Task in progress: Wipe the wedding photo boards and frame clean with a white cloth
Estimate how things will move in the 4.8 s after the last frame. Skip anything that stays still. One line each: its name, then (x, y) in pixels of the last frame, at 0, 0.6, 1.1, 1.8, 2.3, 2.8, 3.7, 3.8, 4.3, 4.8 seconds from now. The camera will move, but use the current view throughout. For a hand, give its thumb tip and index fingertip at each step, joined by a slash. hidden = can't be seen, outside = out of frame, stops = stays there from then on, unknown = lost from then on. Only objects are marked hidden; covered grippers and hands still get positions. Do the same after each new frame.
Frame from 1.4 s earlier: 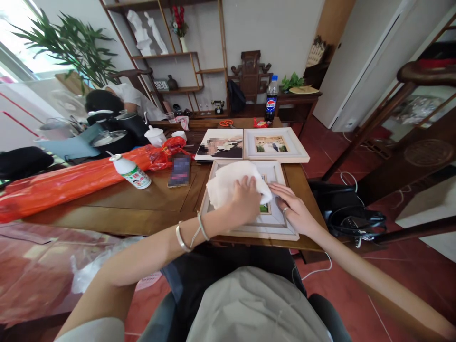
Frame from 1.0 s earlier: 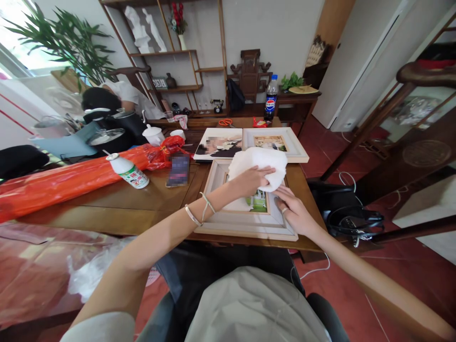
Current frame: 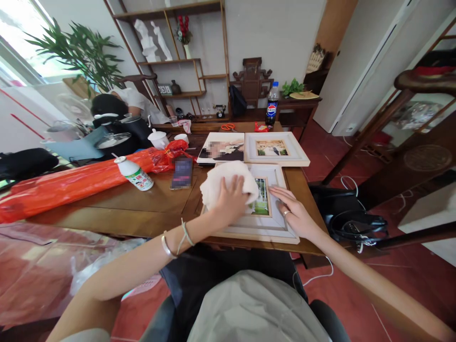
white cloth: (228, 185) (216, 169) (222, 221) (221, 188) (221, 189) (235, 213) (257, 226) (262, 230) (244, 182) (233, 173)
left hand: (247, 204)/(247, 196) (218, 184)/(223, 184) (237, 243)/(241, 236) (232, 211)/(233, 206) (236, 207)/(235, 200) (250, 237)/(254, 228) (276, 259)/(274, 247) (288, 269)/(283, 254) (259, 199)/(264, 192) (233, 188)/(244, 189)

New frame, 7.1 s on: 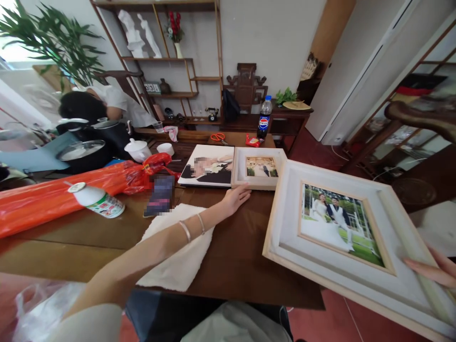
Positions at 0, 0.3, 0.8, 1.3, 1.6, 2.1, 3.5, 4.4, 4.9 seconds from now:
white cloth: (177, 247) (177, 247) (177, 247) (177, 247) (177, 247) (177, 247) (177, 247) (163, 241) (162, 241)
framed wedding photo with green lawn: hidden hidden hidden (325, 175) (282, 167) (266, 168) (262, 166) stops
framed wedding photo with golden floral backdrop: (261, 167) (264, 165) (271, 181) (263, 242) (251, 246) (243, 231) (244, 231) (237, 231) (237, 234)
left hand: (247, 186)/(247, 186) (250, 177)/(249, 178) (254, 201)/(252, 198) (232, 283)/(222, 261) (225, 299)/(210, 272) (221, 283)/(205, 260) (218, 280)/(213, 279) (157, 275)/(169, 277) (174, 287)/(162, 292)

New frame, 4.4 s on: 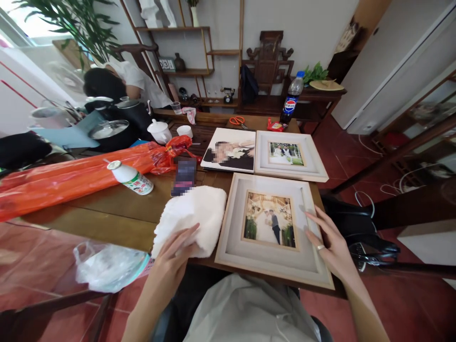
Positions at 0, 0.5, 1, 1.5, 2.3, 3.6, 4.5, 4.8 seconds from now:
white cloth: (191, 220) (191, 221) (195, 198) (219, 201) (226, 216) (224, 186) (229, 174) (229, 212)
framed wedding photo with golden floral backdrop: (270, 220) (274, 225) (265, 242) stops
left hand: (189, 250)/(199, 252) (205, 262)/(195, 265) (203, 228)/(197, 206) (221, 220)/(231, 219) (238, 241)/(247, 237) (235, 210)/(241, 202) (230, 196)/(241, 191) (237, 242)/(250, 235)
right hand: (308, 230)/(306, 214) (309, 230)/(305, 215) (307, 231)/(303, 214) (299, 229)/(290, 212) (296, 228)/(285, 215) (291, 224)/(280, 210) unknown

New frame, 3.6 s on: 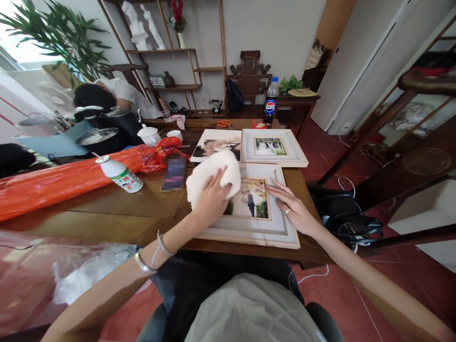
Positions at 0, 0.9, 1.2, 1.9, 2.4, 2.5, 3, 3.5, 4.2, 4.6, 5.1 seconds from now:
white cloth: (214, 178) (217, 167) (219, 200) (224, 174) (234, 203) (230, 186) (250, 172) (241, 209) (211, 170) (221, 224) (207, 163)
left hand: (224, 196)/(230, 189) (220, 184)/(229, 180) (227, 223)/(240, 216) (232, 193)/(238, 188) (248, 224)/(253, 220) (243, 202)/(249, 197) (252, 189)/(263, 189) (252, 231)/(258, 225) (215, 187)/(226, 185) (233, 251)/(237, 248) (207, 181)/(222, 179)

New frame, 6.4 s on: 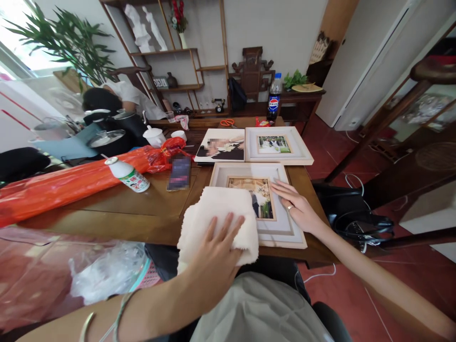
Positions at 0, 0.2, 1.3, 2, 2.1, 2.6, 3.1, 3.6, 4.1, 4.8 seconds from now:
white cloth: (219, 225) (221, 192) (232, 170) (246, 172) (235, 173) (256, 219) (217, 163) (217, 220) (219, 168) (219, 188)
left hand: (239, 258)/(241, 249) (240, 221)/(241, 212) (250, 191)/(252, 183) (250, 189)/(259, 188) (243, 192)/(253, 189) (277, 245)/(277, 237) (221, 178)/(234, 175) (228, 248)/(239, 242) (231, 186)/(234, 181) (233, 207)/(236, 200)

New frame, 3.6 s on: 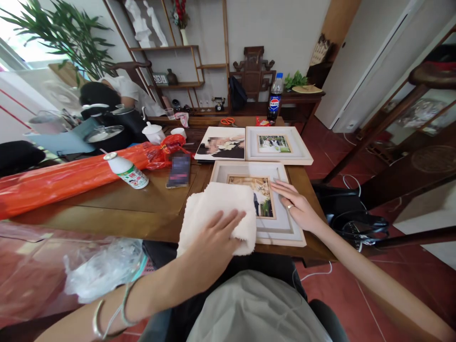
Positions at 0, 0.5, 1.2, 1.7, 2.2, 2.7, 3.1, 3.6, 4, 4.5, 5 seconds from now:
white cloth: (217, 218) (219, 166) (219, 185) (227, 209) (229, 173) (243, 220) (237, 186) (255, 211) (251, 206) (258, 172) (213, 180)
left hand: (229, 245)/(239, 239) (231, 184)/(234, 179) (233, 205)/(236, 198) (245, 232)/(249, 227) (244, 197)/(246, 190) (264, 251)/(265, 242) (254, 208)/(257, 200) (274, 233)/(272, 229) (274, 226)/(270, 218) (258, 188)/(271, 188) (211, 199)/(229, 200)

